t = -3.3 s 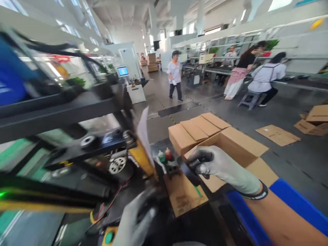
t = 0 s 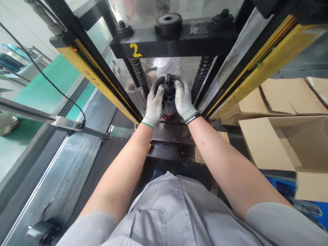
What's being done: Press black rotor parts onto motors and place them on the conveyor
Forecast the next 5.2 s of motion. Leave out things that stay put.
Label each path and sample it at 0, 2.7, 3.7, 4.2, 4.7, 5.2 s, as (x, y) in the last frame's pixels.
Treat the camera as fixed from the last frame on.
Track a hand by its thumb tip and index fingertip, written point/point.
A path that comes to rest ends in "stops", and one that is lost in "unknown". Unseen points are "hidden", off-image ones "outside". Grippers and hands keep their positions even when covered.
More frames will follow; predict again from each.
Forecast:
grey cylindrical motor with wires: hidden outside outside (278, 208) (187, 197) (179, 194)
left hand: (163, 86)/(165, 78) (285, 200)/(284, 191) outside outside/(307, 205) (202, 209)/(194, 189) (189, 187)/(185, 170)
right hand: (177, 78)/(168, 79) outside outside outside unknown

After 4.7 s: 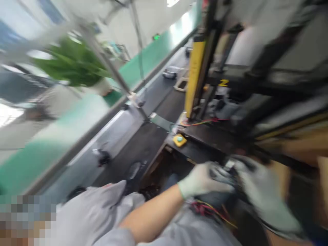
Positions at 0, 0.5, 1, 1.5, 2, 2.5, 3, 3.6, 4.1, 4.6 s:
grey cylindrical motor with wires: (221, 186) (212, 181) (207, 173) (200, 173) (209, 175) (204, 177) (203, 181) (196, 177) (190, 169) (174, 158)
flat green stick: (261, 174) (261, 174) (261, 174) (269, 170) (255, 171) (286, 197) (263, 184) (262, 188) (218, 165) (261, 168)
left hand: (239, 198)/(229, 184) (226, 177)/(220, 166) (216, 166)/(213, 161) (206, 167)/(202, 163) (221, 173)/(215, 166) (213, 172)/(208, 167) (212, 175)/(205, 171) (206, 172)/(201, 169) (200, 166)/(197, 160) (182, 153)/(180, 151)

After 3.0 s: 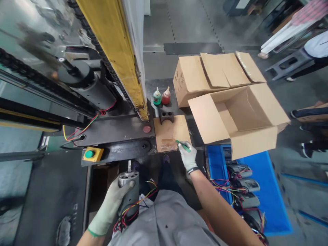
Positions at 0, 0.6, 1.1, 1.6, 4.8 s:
grey cylindrical motor with wires: (129, 195) (122, 195) (106, 197) (81, 198) (86, 132)
flat green stick: (183, 146) (183, 152) (137, 169) (181, 132) (177, 131)
left hand: (134, 181)/(135, 174) (129, 182)/(130, 175) (113, 186)/(114, 175) (84, 187)/(92, 177) (91, 145)/(75, 120)
right hand: (180, 144)/(180, 144) (176, 150)/(178, 150) (121, 173)/(121, 171) (172, 134)/(176, 130) (90, 117)/(82, 119)

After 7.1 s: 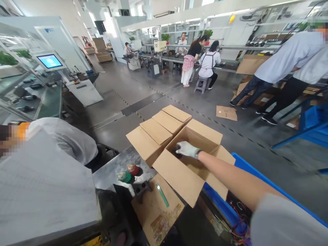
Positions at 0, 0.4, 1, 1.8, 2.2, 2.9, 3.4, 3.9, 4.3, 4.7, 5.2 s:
black round rotor part: (177, 148) outside outside outside outside outside outside outside stops
right hand: (176, 143)/(177, 147) outside unknown

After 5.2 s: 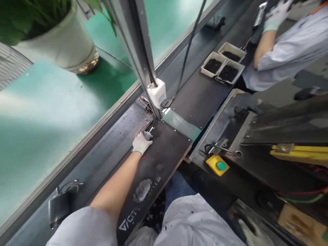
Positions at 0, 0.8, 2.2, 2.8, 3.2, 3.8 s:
grey cylindrical motor with wires: (145, 139) outside outside outside outside outside
left hand: (152, 141)/(144, 134) outside/(293, 234) outside outside outside outside
right hand: (243, 224)/(239, 221) outside outside outside outside outside

